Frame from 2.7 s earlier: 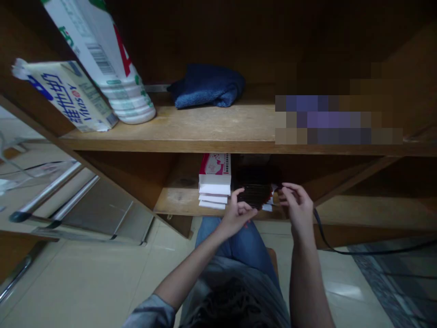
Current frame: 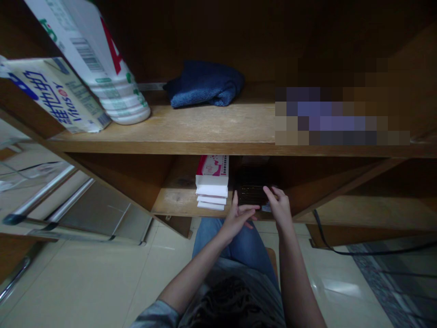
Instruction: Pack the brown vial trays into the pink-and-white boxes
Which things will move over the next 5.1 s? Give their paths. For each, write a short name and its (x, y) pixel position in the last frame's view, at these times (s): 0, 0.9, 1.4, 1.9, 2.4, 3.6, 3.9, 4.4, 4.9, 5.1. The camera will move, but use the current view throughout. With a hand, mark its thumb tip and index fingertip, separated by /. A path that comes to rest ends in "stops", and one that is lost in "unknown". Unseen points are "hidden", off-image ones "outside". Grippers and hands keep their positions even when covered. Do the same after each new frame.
stack of brown vial trays: (253, 195) (255, 192) (255, 192) (258, 193) (252, 192) (239, 198) (241, 200) (242, 211) (243, 212) (245, 207)
left hand: (256, 209)/(234, 190) (257, 206)/(237, 185) (258, 204)/(240, 183) (257, 197)/(245, 188) (246, 208)/(229, 183) (236, 207)/(232, 191) (238, 206)/(233, 191) (240, 227)/(239, 198) (242, 227)/(240, 199) (242, 219)/(240, 201)
right hand: (265, 188)/(265, 187) (268, 186)/(268, 187) (268, 187)/(266, 190) (271, 189)/(270, 186) (258, 204)/(270, 183) (246, 205)/(243, 192) (246, 205)/(244, 194) (243, 221)/(244, 196) (244, 222)/(244, 196) (249, 217)/(250, 188)

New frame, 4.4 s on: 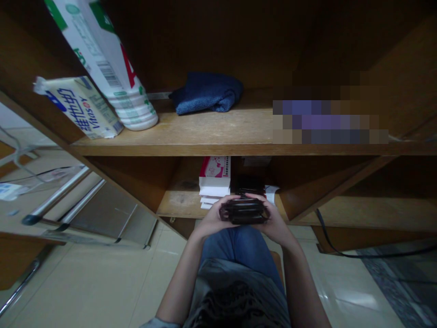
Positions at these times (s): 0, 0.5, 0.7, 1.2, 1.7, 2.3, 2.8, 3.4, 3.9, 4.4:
stack of brown vial trays: (244, 210) (245, 211) (247, 206) (249, 211) (251, 214) (252, 217) (252, 217) (254, 220) (255, 221) (248, 215)
white paper leaflet: (271, 193) (271, 193) (271, 193) (273, 196) (271, 192) (273, 194) (271, 192) (284, 186) (264, 204) (254, 201)
left hand: (242, 225)/(241, 198) (244, 226)/(242, 199) (244, 217)/(242, 201) (245, 212)/(245, 211) (247, 217)/(246, 211) (249, 218)/(247, 214) (248, 218)/(247, 214) (250, 220)/(249, 217) (249, 222)/(248, 217) (242, 218)/(241, 212)
right hand: (245, 220)/(246, 196) (246, 221)/(246, 196) (250, 216)/(252, 188) (272, 195)/(284, 186) (271, 196)/(271, 194) (271, 209)/(274, 200) (271, 205)/(278, 198) (287, 199)/(294, 194) (271, 202)/(271, 194) (273, 199)/(259, 197)

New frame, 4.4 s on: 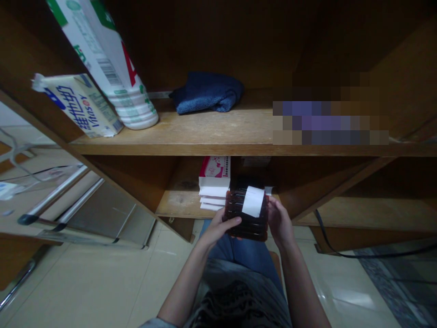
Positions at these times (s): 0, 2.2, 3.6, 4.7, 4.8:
stack of brown vial trays: (247, 215) (220, 197) (218, 183) (217, 164) (217, 163)
white paper leaflet: (253, 201) (218, 184) (217, 168) hidden hidden
left hand: (242, 218)/(240, 212) (209, 197)/(201, 182) (210, 189)/(198, 177) (211, 177)/(200, 160) (211, 177)/(199, 161)
right hand: (273, 199)/(259, 197) (223, 186)/(220, 193) (221, 198)/(227, 186) (228, 178)/(229, 180) (230, 179)/(229, 182)

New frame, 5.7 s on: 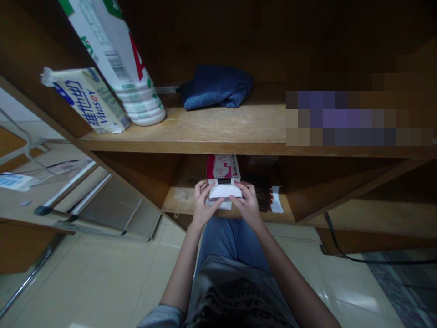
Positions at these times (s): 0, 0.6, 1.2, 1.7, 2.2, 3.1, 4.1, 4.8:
stack of brown vial trays: (259, 192) (259, 192) (259, 192) (259, 192) (259, 192) (259, 192) (264, 192) (251, 189)
pink-and-white box: (224, 177) (224, 172) (224, 174) (189, 182) (188, 199) stops
left hand: (222, 198)/(216, 184) (221, 181)/(210, 171) (221, 180)/(215, 179) (180, 195)/(175, 190) (180, 209)/(180, 205) (248, 213)/(244, 189) (254, 209)/(241, 187) (235, 190)/(235, 190)
right hand: (231, 196)/(234, 185) (231, 180)/(237, 172) (233, 181)/(239, 181) (197, 209)/(205, 190) (191, 230)/(197, 204) (270, 191)/(273, 190) (271, 189)/(271, 190) (258, 193)/(258, 187)

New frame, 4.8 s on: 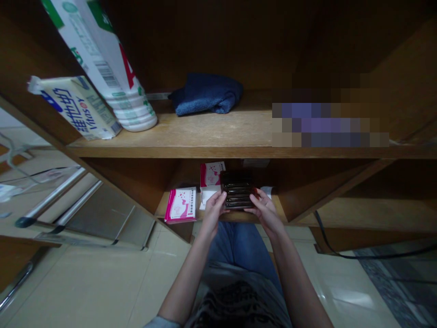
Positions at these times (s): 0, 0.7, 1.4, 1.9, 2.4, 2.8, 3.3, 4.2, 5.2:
stack of brown vial trays: (238, 191) (237, 208) (231, 202) (233, 200) (235, 204) (236, 200) (229, 201) (233, 202) (235, 204)
white paper leaflet: (266, 193) (266, 193) (266, 193) (266, 193) (266, 193) (266, 193) (267, 199) (266, 194) (235, 193)
left hand: (228, 193)/(229, 193) (232, 210)/(230, 194) (226, 198)/(223, 188) (231, 202)/(224, 187) (235, 215)/(225, 186) (235, 213)/(223, 184) (227, 200)/(224, 192) (234, 204)/(228, 190) (227, 197)/(229, 191)
right hand: (250, 195)/(251, 189) (240, 209)/(239, 188) (237, 205)/(235, 187) (237, 209)/(239, 186) (236, 217)/(237, 190) (238, 214)/(248, 180) (265, 190)/(273, 181) (272, 185)/(270, 179) (241, 205)/(236, 202)

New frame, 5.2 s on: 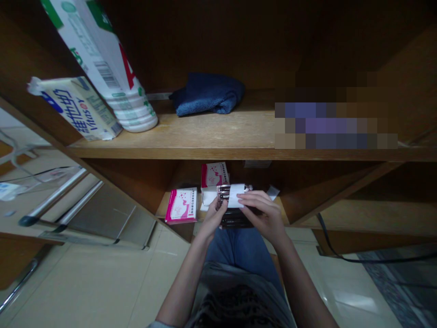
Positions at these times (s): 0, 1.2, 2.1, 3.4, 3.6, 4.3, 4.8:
stack of brown vial trays: (236, 207) (230, 207) (232, 206) (220, 204) (222, 201) (222, 181) (218, 178)
white paper leaflet: (236, 195) (232, 200) (237, 198) (223, 194) (225, 192) hidden hidden
left hand: (228, 198)/(230, 192) (226, 203)/(224, 195) (202, 191)/(199, 185) (198, 195)/(202, 186) (201, 196)/(205, 188) (205, 187)/(203, 182) (204, 184)/(203, 178)
right hand: (242, 207)/(237, 204) (236, 207)/(233, 194) (236, 209)/(234, 205) (225, 199)/(221, 200) (226, 196)/(223, 197) (233, 190)/(241, 184) (228, 183)/(231, 180)

